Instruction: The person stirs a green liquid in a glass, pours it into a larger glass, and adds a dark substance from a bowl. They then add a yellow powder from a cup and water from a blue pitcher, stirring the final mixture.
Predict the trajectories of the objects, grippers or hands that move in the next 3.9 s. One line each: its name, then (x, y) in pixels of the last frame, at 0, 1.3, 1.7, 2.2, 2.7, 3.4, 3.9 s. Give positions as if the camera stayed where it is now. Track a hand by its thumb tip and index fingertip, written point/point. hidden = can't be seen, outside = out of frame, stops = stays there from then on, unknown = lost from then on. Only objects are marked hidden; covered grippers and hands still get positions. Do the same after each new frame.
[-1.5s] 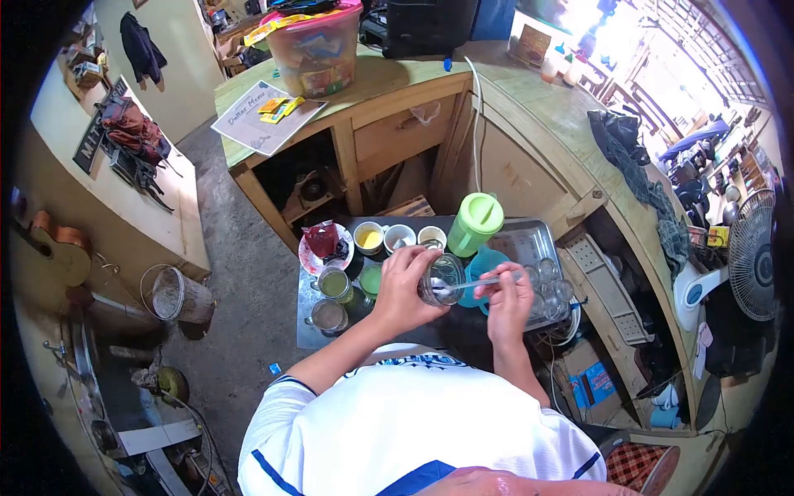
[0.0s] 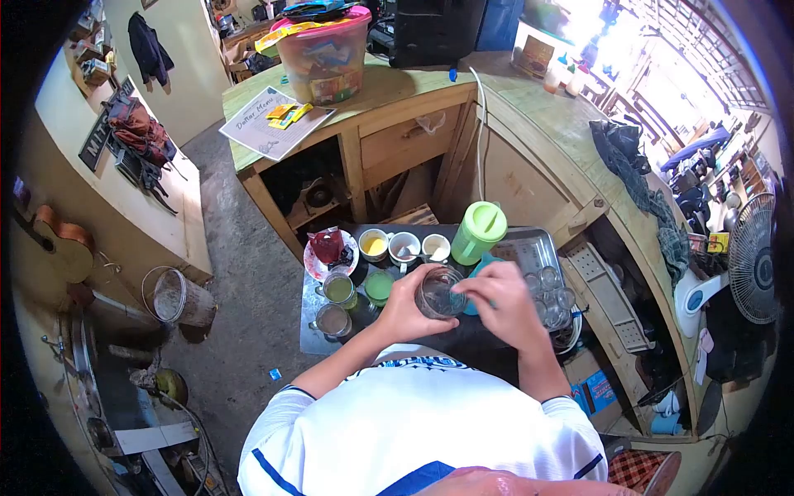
clear glass mug: (440, 293) (444, 283) (433, 269) (437, 268) (434, 270) (427, 280) (426, 283)
metal spoon: (457, 298) (453, 287) (464, 278) (464, 276) (449, 268) (448, 247) (457, 226)
left hand: (453, 319)/(442, 269) (454, 306)/(439, 246) (448, 283)/(416, 243) (450, 286)/(416, 236) (453, 293)/(409, 231) (440, 309)/(426, 252) (427, 311)/(433, 248)
right hand: (469, 297)/(464, 289) (468, 299)/(461, 281) (515, 263)/(485, 258) (503, 257)/(471, 256) (450, 281)/(451, 261) (476, 245)/(463, 227) (485, 214)/(474, 195)

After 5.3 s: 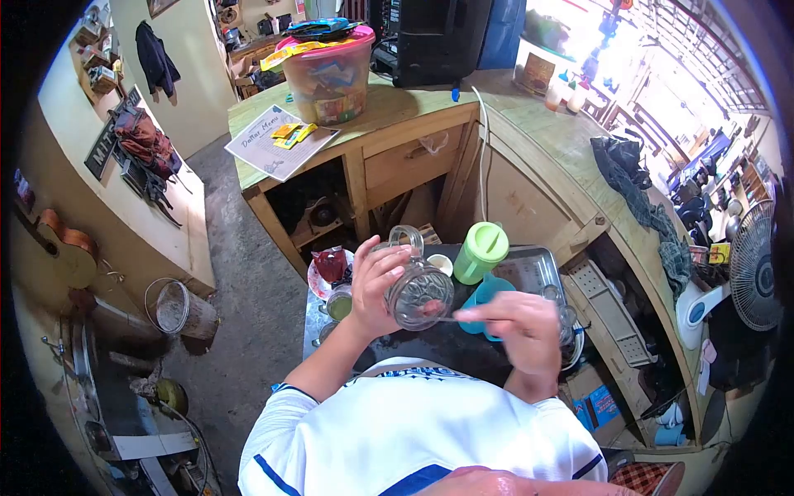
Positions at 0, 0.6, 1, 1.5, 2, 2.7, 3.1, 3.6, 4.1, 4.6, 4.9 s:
clear glass mug: (417, 290) (408, 266) (408, 274) (412, 275) (424, 285) (428, 304) (425, 308) (436, 310) (433, 298) (427, 288) (422, 281)
metal spoon: (442, 320) (453, 290) (429, 291) (452, 295) (439, 284) (444, 287) (439, 292) (460, 292) (484, 297) (439, 304) (451, 299)
left hand: (438, 306)/(404, 268) (434, 276)/(401, 250) (430, 283)/(401, 263) (428, 286)/(407, 258) (439, 301)/(412, 259) (432, 340)/(432, 272) (425, 341)/(433, 275) (439, 345)/(441, 286) (440, 331)/(427, 272) (440, 303)/(421, 264) (437, 293)/(415, 260)
right hand: (481, 327)/(471, 310) (516, 276)/(477, 282) (463, 307)/(445, 302) (494, 293)/(468, 298) (458, 286)/(452, 278) (462, 291)/(456, 274) (453, 292)/(446, 283) (473, 277)/(472, 262) (496, 280)/(499, 271) (467, 310)/(454, 306) (473, 297)/(453, 291)

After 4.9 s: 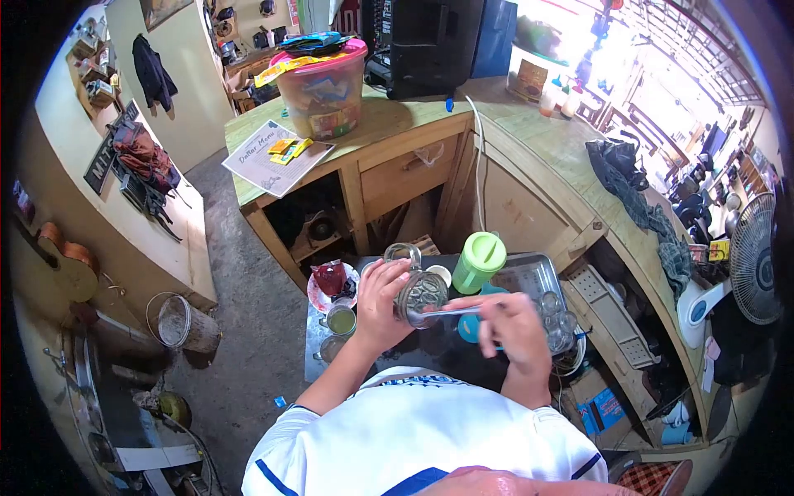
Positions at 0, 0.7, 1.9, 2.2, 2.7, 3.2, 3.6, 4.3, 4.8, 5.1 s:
clear glass mug: (418, 295) (419, 289) (425, 295) (432, 306) (429, 321) (429, 328) (426, 314) (429, 311) (398, 296) (384, 295)
metal spoon: (447, 312) (454, 310) (461, 276) (465, 283) (452, 298) (438, 323) (457, 294) (438, 319) (416, 340) (402, 338)
left hand: (434, 307)/(410, 275) (432, 301)/(407, 269) (442, 316)/(409, 272) (446, 339)/(425, 284) (432, 351)/(433, 283) (423, 356)/(433, 287) (431, 345)/(427, 283) (444, 337)/(428, 281) (439, 309)/(374, 285) (437, 315)/(356, 300)
right hand: (468, 310)/(448, 304) (499, 290)/(481, 288) (480, 279)/(477, 273) (487, 288)/(486, 271) (468, 293)/(468, 279) (461, 303)/(445, 300) (469, 289)/(462, 262) (446, 320)/(444, 312) (470, 349)/(457, 334) (450, 363)/(432, 347)

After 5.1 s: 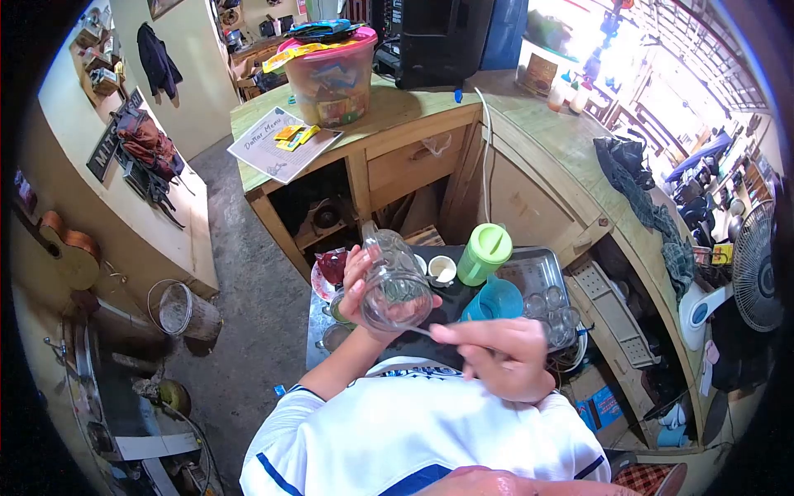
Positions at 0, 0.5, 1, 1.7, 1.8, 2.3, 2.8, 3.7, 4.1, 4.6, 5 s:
clear glass mug: (393, 283) (404, 277) (423, 284) (429, 290) (436, 295) (438, 300) (432, 294) (430, 295) (437, 305) (437, 312) (442, 302)
metal spoon: (412, 327) (433, 306) (429, 303) (441, 298) (437, 289) (438, 285) (472, 318) (453, 290) (448, 283) (439, 309) (474, 297)
left hand: (446, 305)/(365, 287) (441, 287)/(380, 268) (447, 295)/(399, 264) (457, 313)/(412, 266) (461, 315)/(420, 269) (463, 320)/(427, 270) (452, 308)/(417, 272) (451, 309)/(413, 272) (458, 336)/(425, 273) (457, 348)/(443, 284) (461, 337)/(440, 277)
right hand: (459, 353)/(442, 336) (488, 301)/(466, 295) (460, 310)/(444, 315) (462, 310)/(452, 297) (456, 307)/(449, 293) (452, 298)/(451, 279) (495, 309)/(499, 289) (467, 299)/(464, 278) (470, 304)/(458, 282) (450, 317)/(444, 306) (484, 299)/(493, 301)

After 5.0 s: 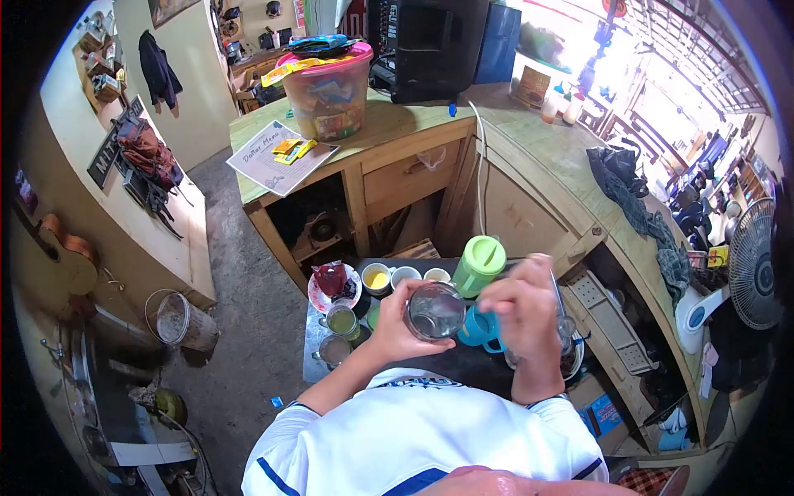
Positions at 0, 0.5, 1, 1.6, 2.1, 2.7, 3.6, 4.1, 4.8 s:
clear glass mug: (434, 311) (424, 295) (410, 293) (413, 292) (430, 307) (426, 325) (427, 307) (421, 300) (419, 297)
metal spoon: (464, 305) (436, 303) (433, 305) (431, 309) (446, 291) (443, 275) (461, 296) (419, 329) (456, 306)
left hand: (454, 345)/(432, 287) (438, 316)/(417, 276) (429, 301)/(383, 294) (431, 301)/(386, 274) (446, 335)/(404, 261) (418, 351)/(395, 251) (440, 337)/(373, 251) (436, 316)/(410, 267) (438, 315)/(374, 274)
right hand: (474, 306)/(483, 308) (460, 311)/(449, 301) (470, 301)/(444, 288) (467, 307)/(446, 299) (467, 293)/(457, 276) (470, 268)/(460, 259) (477, 303)/(481, 291) (438, 344)/(438, 329) (494, 304)/(487, 283)

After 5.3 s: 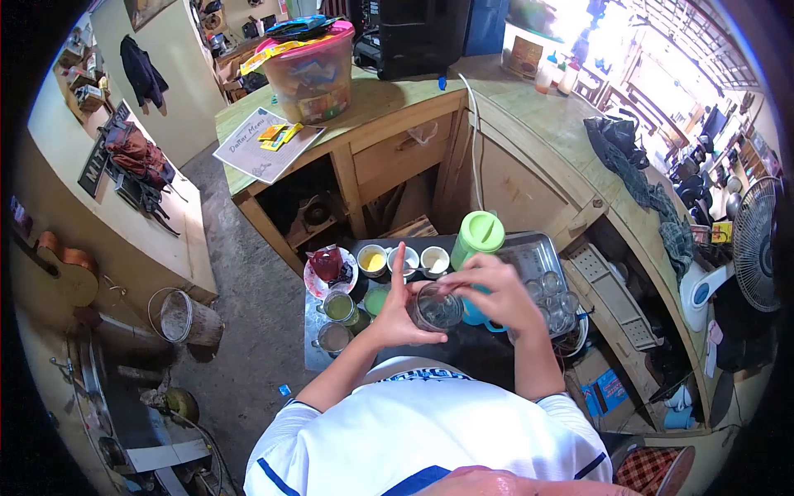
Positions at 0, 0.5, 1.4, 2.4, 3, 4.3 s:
metal spoon: (440, 295) (502, 268) (440, 266) (408, 262) (409, 256) (378, 258)
left hand: (446, 333)/(398, 244) (453, 335)/(424, 269) (435, 305)/(432, 280) (312, 295)/(305, 304) (315, 289)/(302, 285) (342, 315)/(341, 307)
right hand: (457, 296)/(443, 282) (521, 275)/(519, 269) (479, 280)/(470, 272) (414, 264)/(418, 263) (418, 258)/(416, 252) (398, 245)/(394, 250)

